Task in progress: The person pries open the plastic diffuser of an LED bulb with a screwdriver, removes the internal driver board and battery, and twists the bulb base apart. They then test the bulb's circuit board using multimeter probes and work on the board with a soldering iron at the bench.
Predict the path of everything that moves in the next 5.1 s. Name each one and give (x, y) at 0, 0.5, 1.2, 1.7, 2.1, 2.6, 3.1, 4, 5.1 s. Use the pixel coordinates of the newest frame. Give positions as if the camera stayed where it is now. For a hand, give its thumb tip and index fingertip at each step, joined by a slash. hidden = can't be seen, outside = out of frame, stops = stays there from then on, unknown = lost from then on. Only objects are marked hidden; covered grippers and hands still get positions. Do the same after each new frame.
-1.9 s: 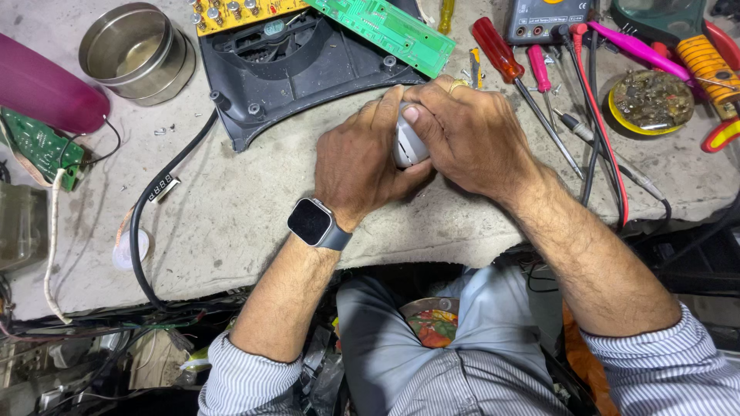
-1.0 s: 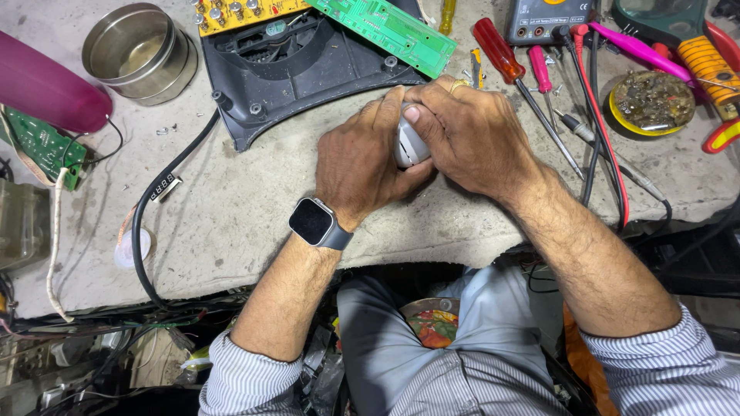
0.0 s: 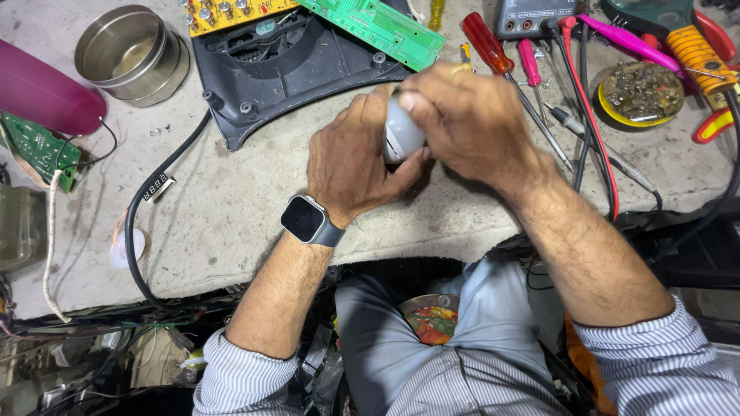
small pink screwdriver: (532, 74) (525, 53) (530, 114) (496, 142) (420, 163) (420, 158) (421, 160) (420, 154) (421, 145)
left hand: (423, 152)/(386, 85) (425, 156)/(387, 83) (429, 156)/(382, 80) (426, 158)/(384, 92) (418, 152)/(377, 114) (424, 157)/(372, 86) (424, 158)/(383, 108) (428, 142)/(383, 109) (428, 141)/(381, 98)
right hand: (406, 95)/(414, 90) (530, 71)/(541, 49) (529, 113)/(539, 111) (495, 155)/(491, 120) (433, 177)/(418, 149) (432, 176)/(421, 150) (431, 177)/(420, 153) (439, 171)/(420, 144) (436, 169)/(426, 137)

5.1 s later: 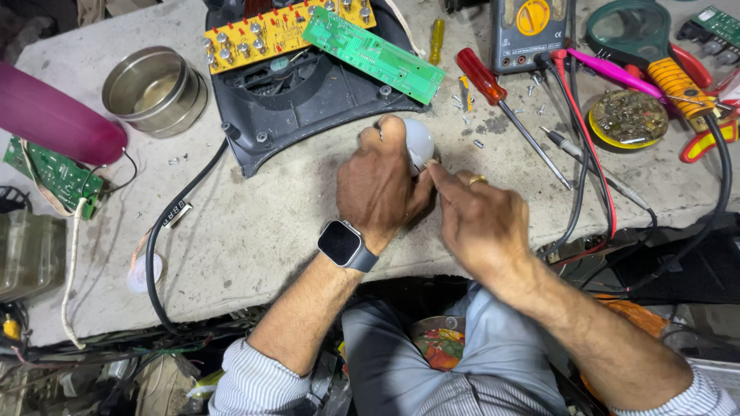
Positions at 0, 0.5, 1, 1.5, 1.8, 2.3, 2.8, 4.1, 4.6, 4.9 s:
white LED bulb body: (412, 163) (410, 174) (427, 192) (422, 194) (416, 175) (401, 161) (399, 163) (414, 172) stops
white plastic diffuser dome: (419, 141) (421, 153) (446, 179) (460, 190) (494, 113) (498, 125) stops
small pink screwdriver: (429, 169) (493, 137) hidden hidden hidden hidden hidden hidden hidden hidden
left hand: (434, 166)/(390, 128) (446, 171)/(402, 139) (448, 211)/(423, 117) (455, 243)/(421, 125) (453, 223)/(422, 121) (438, 209)/(410, 123) (435, 217)/(384, 88) (444, 218)/(375, 86) stops
right hand: (444, 191)/(433, 162) (486, 154)/(500, 128) (438, 212)/(422, 163) (462, 212)/(433, 159) (482, 128)/(515, 84) (470, 148)/(498, 94) (488, 135)/(505, 109) (429, 150)/(430, 134) (443, 143)/(439, 127) (440, 146)/(434, 129)

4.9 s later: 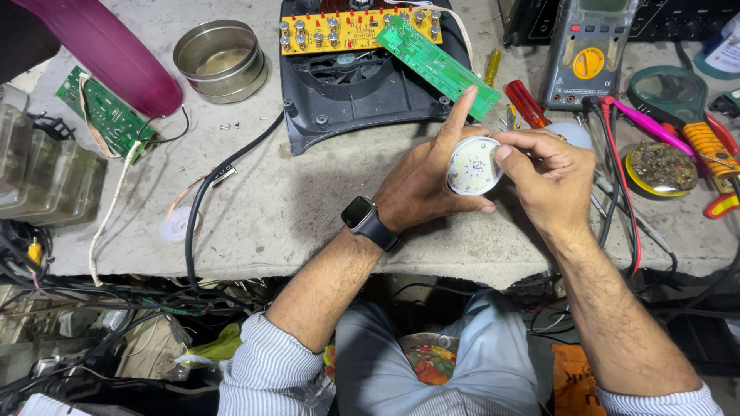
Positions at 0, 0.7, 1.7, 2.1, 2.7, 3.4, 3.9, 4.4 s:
left hand: (494, 217)/(466, 86) (496, 220)/(470, 86) (495, 218)/(468, 86) (496, 213)/(461, 86) (497, 215)/(466, 88) (492, 219)/(459, 85) stops
right hand: (501, 153)/(498, 137) (502, 156)/(499, 140) (484, 173)/(488, 160) (490, 171)/(490, 168) (487, 162)/(501, 150) (476, 160)/(492, 156) (479, 161)/(497, 159) (496, 174)/(499, 162)

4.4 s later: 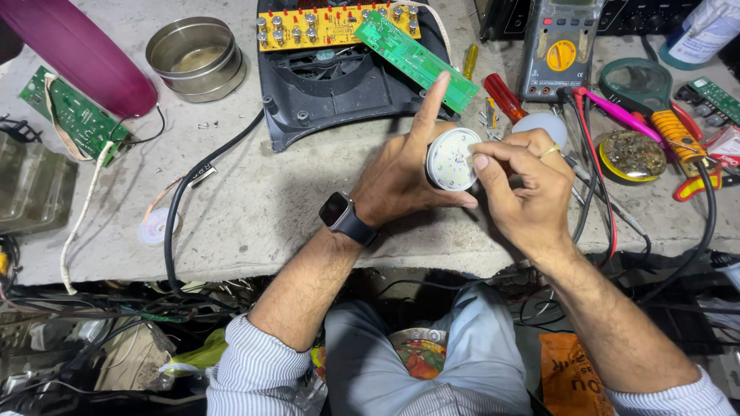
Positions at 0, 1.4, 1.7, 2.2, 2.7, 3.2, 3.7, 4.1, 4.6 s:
white LED bulb body: (453, 159) (461, 166) (461, 167) (462, 162) (450, 146) (453, 152) (455, 159) (452, 155) (418, 112)
left hand: (474, 208)/(434, 75) (473, 211)/(454, 89) (473, 214)/(459, 90) (482, 208)/(445, 79) (473, 188)/(428, 67) (473, 190)/(430, 65) (485, 193)/(441, 74) (487, 192)/(450, 73) (446, 131)/(406, 81)
right hand: (477, 162)/(480, 150) (483, 162)/(490, 151) (478, 161)/(493, 140) (484, 156)/(488, 135) outside (563, 143)/(525, 125) (499, 140)/(482, 126) (499, 143)/(486, 128) (494, 163)/(486, 114)

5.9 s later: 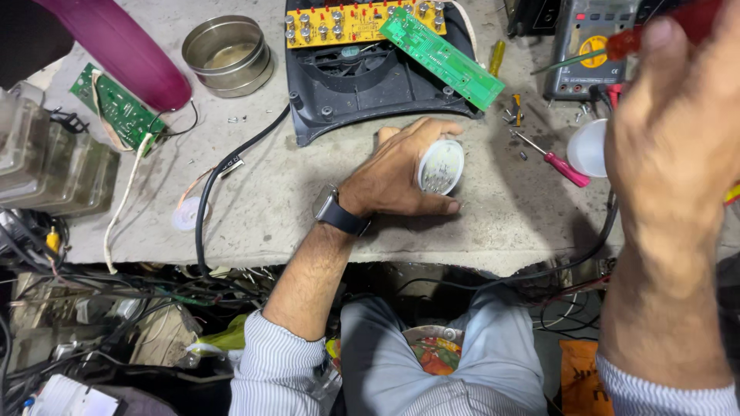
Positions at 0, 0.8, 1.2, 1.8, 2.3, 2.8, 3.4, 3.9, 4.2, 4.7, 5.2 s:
white LED bulb body: (439, 168) (426, 174) (427, 177) (427, 177) (428, 181) (433, 180) stops
large red-handled screwdriver: (619, 46) (560, 260) (552, 266) (520, 273) (536, 265) (547, 251) (539, 251) (550, 243) (541, 242) (560, 237) (569, 231)
left hand: (453, 212)/(459, 133) (446, 225)/(441, 159) (442, 231)/(441, 160) (442, 233)/(440, 163) (441, 241)/(434, 167) (447, 240)/(443, 157) (452, 240)/(443, 157) (455, 239)/(440, 150) (457, 238)/(440, 145) (459, 241)/(441, 138) (459, 241)/(439, 134)
right hand: (656, 81)/(673, 54) (574, 285)/(599, 268) (565, 289)/(579, 261) (535, 289)/(545, 263) (567, 258)/(534, 261) (567, 270)/(559, 218) (564, 267)/(570, 252) (574, 251)/(580, 232) (562, 259)/(572, 223) (552, 241)/(543, 216) (535, 222)/(540, 229)

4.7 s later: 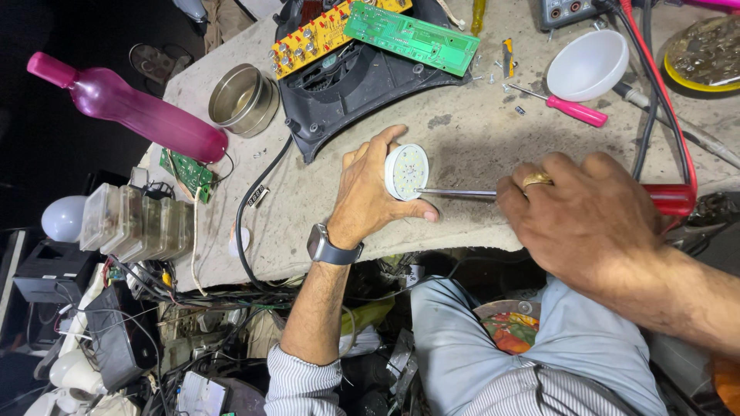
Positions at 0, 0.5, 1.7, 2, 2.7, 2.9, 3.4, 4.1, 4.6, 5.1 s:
white LED bulb body: (406, 172) (404, 172) (402, 172) (399, 172) (388, 167) (386, 174) stops
large red-handled screwdriver: (567, 196) (564, 190) (555, 194) (578, 176) (571, 175) (573, 173) (570, 172) (571, 176) (512, 212) (510, 211)
tiny metal screw: (416, 191) (416, 190) (415, 191) hidden hidden hidden hidden (449, 146) stops
left hand: (437, 228)/(401, 128) (437, 227)/(396, 125) (436, 225)/(389, 123) (430, 225)/(383, 120) (424, 212)/(385, 124) (419, 211)/(394, 146) (415, 210)/(391, 143) (421, 201)/(396, 155) (421, 191)/(391, 166) (420, 191)/(390, 165)
right hand: (534, 210)/(520, 183) (498, 196)/(506, 202) (460, 204)/(460, 195) (486, 190)/(480, 179) (421, 186)/(436, 180) (453, 157)/(463, 153) (460, 148)/(471, 146) (554, 191)/(574, 155) (516, 231)/(510, 194) (514, 234)/(509, 194)

